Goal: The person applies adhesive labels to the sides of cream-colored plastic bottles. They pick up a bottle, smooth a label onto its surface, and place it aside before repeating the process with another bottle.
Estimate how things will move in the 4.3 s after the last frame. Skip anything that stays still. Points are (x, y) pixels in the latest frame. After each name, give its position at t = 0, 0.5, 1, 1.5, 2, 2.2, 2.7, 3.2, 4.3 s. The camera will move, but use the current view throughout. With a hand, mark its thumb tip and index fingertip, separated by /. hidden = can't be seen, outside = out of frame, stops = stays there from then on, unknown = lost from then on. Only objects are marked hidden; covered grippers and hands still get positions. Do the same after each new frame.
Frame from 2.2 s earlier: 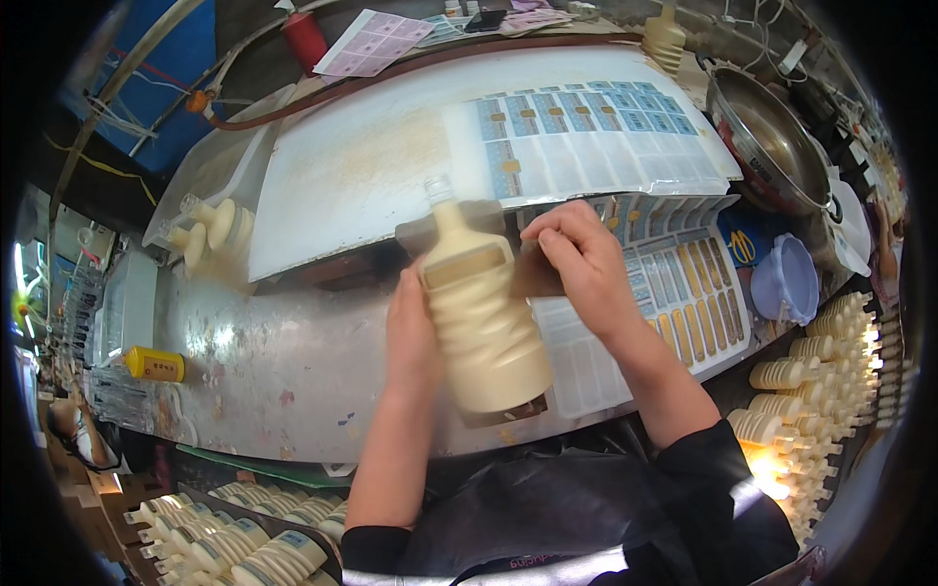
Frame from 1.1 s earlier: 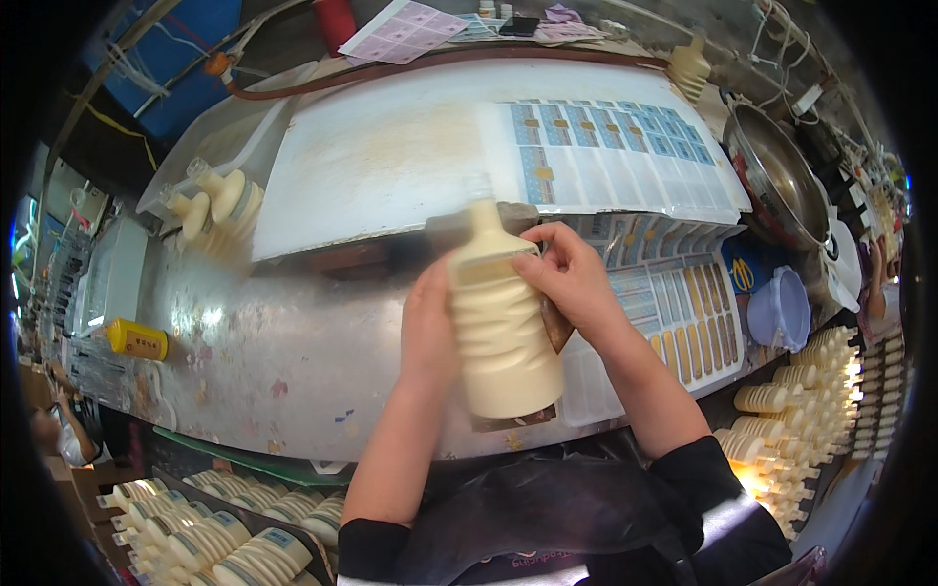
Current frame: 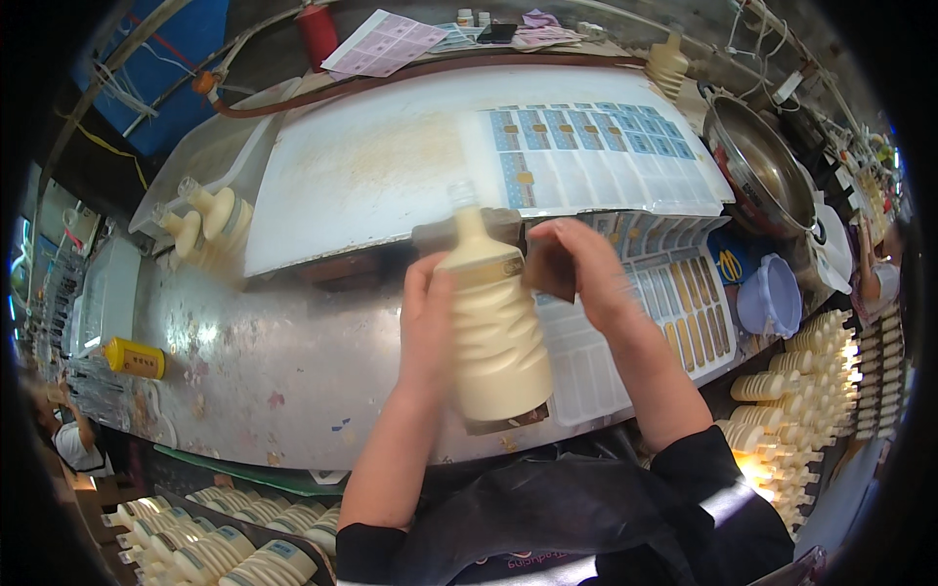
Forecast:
brown scraper card: (550, 271) (523, 255) (487, 235) (510, 219) (448, 220) (479, 227) (466, 219) (519, 222) (473, 220)
left hand: (435, 269)/(450, 258) (412, 277)/(446, 256) (404, 279)/(447, 259) (450, 276)/(455, 259) (428, 274)/(452, 257) (434, 270)/(456, 262) (446, 278)/(429, 254) (506, 327)/(422, 270) (510, 347)/(443, 272)
right hand: (545, 238)/(534, 225) (481, 326)/(461, 309) (483, 236)/(482, 210) (526, 213)/(526, 179) (469, 229)/(462, 199) (489, 226)/(485, 195) (486, 228)/(484, 191) (527, 223)/(529, 191) (489, 226)/(486, 198)

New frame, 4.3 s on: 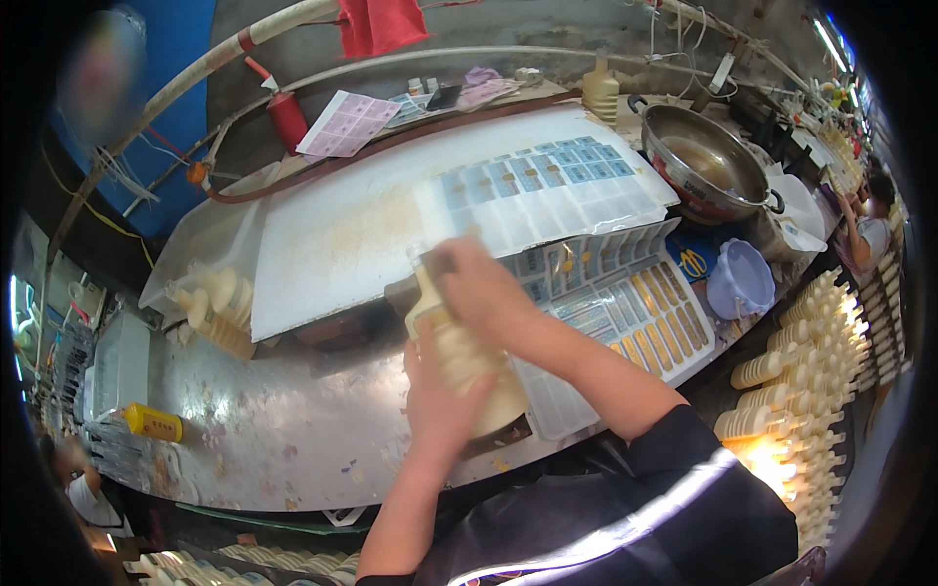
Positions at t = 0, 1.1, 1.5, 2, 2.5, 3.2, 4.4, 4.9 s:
brown scraper card: (435, 272) hidden hidden hidden (551, 438) (560, 438) (556, 439) (551, 456)
gold label strip: hidden (449, 310) (445, 305) (442, 305) (444, 303) (443, 303) (440, 303) (429, 305)
wide blue label with gold emblem: hidden (496, 237) (466, 412) (481, 404) (480, 405) (482, 404) (477, 405) (461, 416)
left hand: (484, 376)/(416, 320) (477, 413)/(422, 375) (491, 441)/(422, 380) (456, 405)/(427, 374) (461, 402)/(426, 376) (438, 413)/(422, 378) (435, 416)/(422, 386) (475, 428)/(428, 389)
right hand: (449, 275)/(443, 252) (524, 264)/(513, 253) (529, 415)/(512, 414) (543, 402)/(524, 392) (503, 394)/(503, 378) (512, 389)/(501, 367) (519, 387)/(500, 366) (519, 406)/(493, 370)

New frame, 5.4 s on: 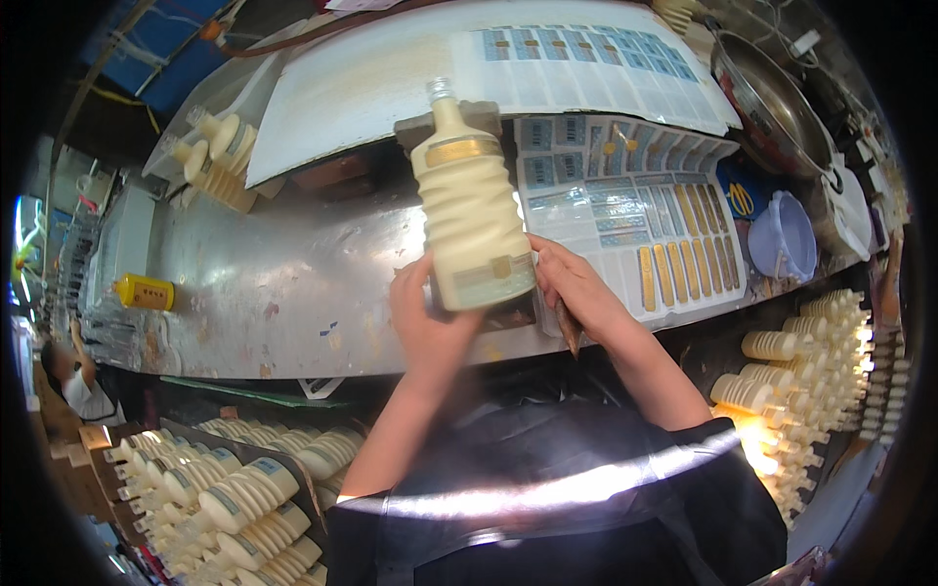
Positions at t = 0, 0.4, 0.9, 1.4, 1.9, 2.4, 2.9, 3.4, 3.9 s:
brown scraper card: (569, 325) (566, 326) (563, 324) (518, 255) (506, 273) (541, 277) (520, 269) (517, 274) (515, 278)
wide blue label with gold emblem: (490, 274) (496, 270) (488, 274) (478, 278) (469, 279) (486, 277) (482, 278) (521, 266) hidden
left hand: (483, 297)/(433, 250) (479, 279)/(442, 251) (458, 274)/(435, 251) (452, 277)/(427, 244) (426, 273)/(422, 242) (443, 272)/(422, 241) (474, 298)/(430, 249) (496, 289)/(457, 246) (493, 295)/(455, 250)
right hand: (537, 253)/(518, 241) (518, 267)/(517, 241) (517, 262)/(518, 236) (529, 252)/(521, 234) (516, 288)/(511, 263) (551, 270)/(553, 240) (539, 275)/(529, 258) (508, 342)/(484, 324) (522, 285)/(519, 265)

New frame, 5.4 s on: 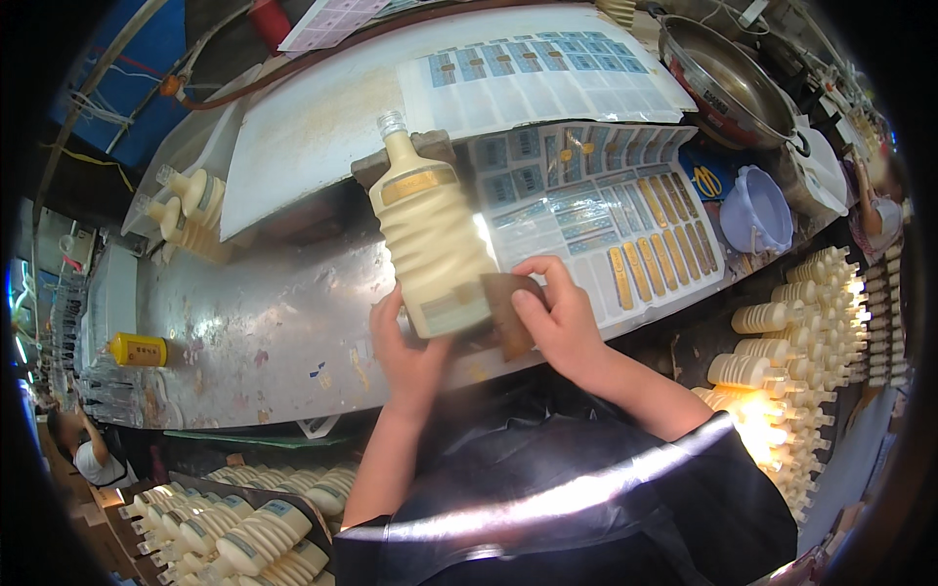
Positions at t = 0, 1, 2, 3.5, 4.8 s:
brown scraper card: (510, 311) (507, 317) (563, 350) hidden (486, 243)
narrow blue label strip: hidden hidden hidden (581, 310) (426, 193)
left hand: (451, 324)/(400, 285) (457, 327)/(406, 290) (438, 314)/(407, 273) (582, 313)/(583, 316) (385, 194)/(385, 190)
right hand: (521, 292)/(521, 272) (512, 301)/(513, 276) (559, 317)/(546, 322) (583, 367)/(571, 349) (458, 183)/(461, 190)

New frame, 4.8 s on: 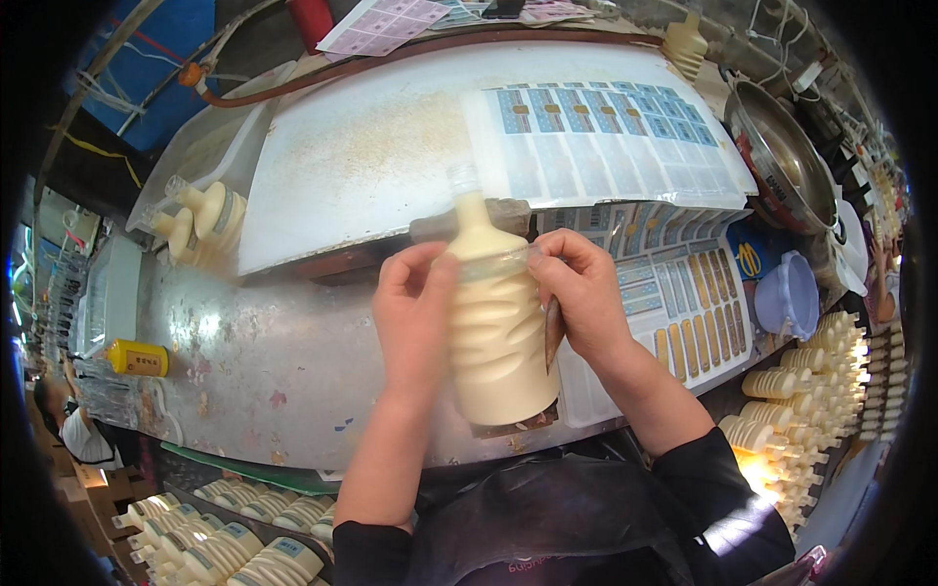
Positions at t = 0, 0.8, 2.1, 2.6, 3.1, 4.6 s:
brown scraper card: (553, 331) (550, 325) (558, 321) (570, 320) (562, 319) (550, 373)
narrow blue label strip: (492, 265) (481, 266) (479, 268) (489, 263) (494, 264) (464, 271)
left hand: (446, 260)/(442, 250) (438, 261)/(439, 245) (417, 270)/(429, 246) (423, 272)/(436, 252) (454, 262)/(448, 252) (428, 295)/(446, 260)
right hand: (530, 260)/(532, 268) (512, 245)/(506, 239) (524, 242)/(505, 237) (531, 247)/(514, 235) (522, 250)/(516, 239) (534, 282)/(518, 259)

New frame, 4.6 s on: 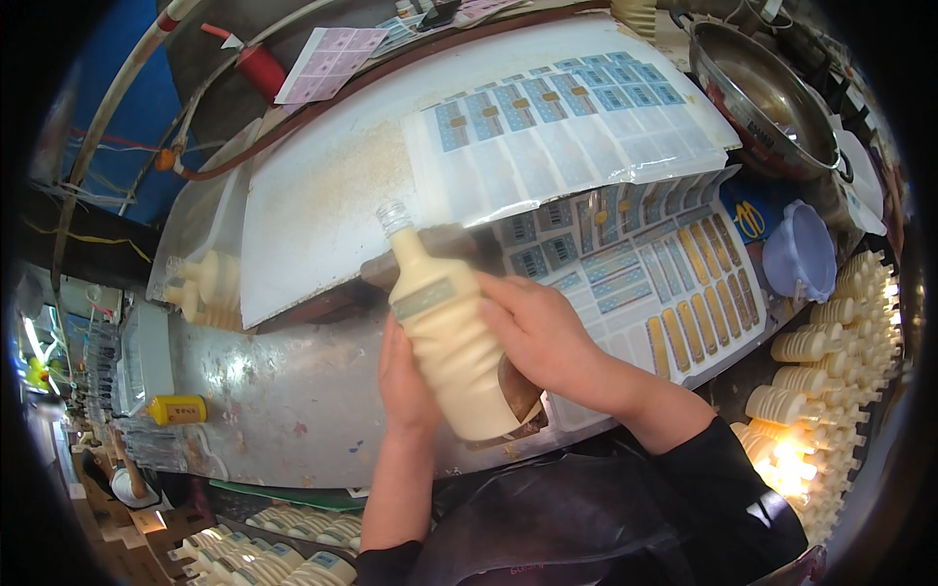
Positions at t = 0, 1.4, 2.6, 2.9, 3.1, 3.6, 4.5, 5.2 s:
brown scraper card: (517, 387) (520, 337) (530, 336) (538, 300) (458, 227) (466, 231) (394, 238) (388, 247)
narrow blue label strip: (424, 299) (436, 295) (446, 292) (446, 286) (447, 287) (448, 291) hidden hidden
left hand: (398, 325)/(413, 288) (394, 304)/(402, 285) (400, 301)/(403, 282) (381, 301)/(404, 278) (390, 298)/(406, 277) (403, 305)/(406, 282) (495, 343)/(426, 303) (499, 343)/(424, 303)
right hand: (485, 301)/(473, 278) (464, 265)/(467, 261) (470, 265)/(472, 263) (513, 223)/(490, 248) (458, 217)/(455, 189) (472, 229)/(466, 191) (407, 244)/(398, 204) (410, 256)/(394, 216)

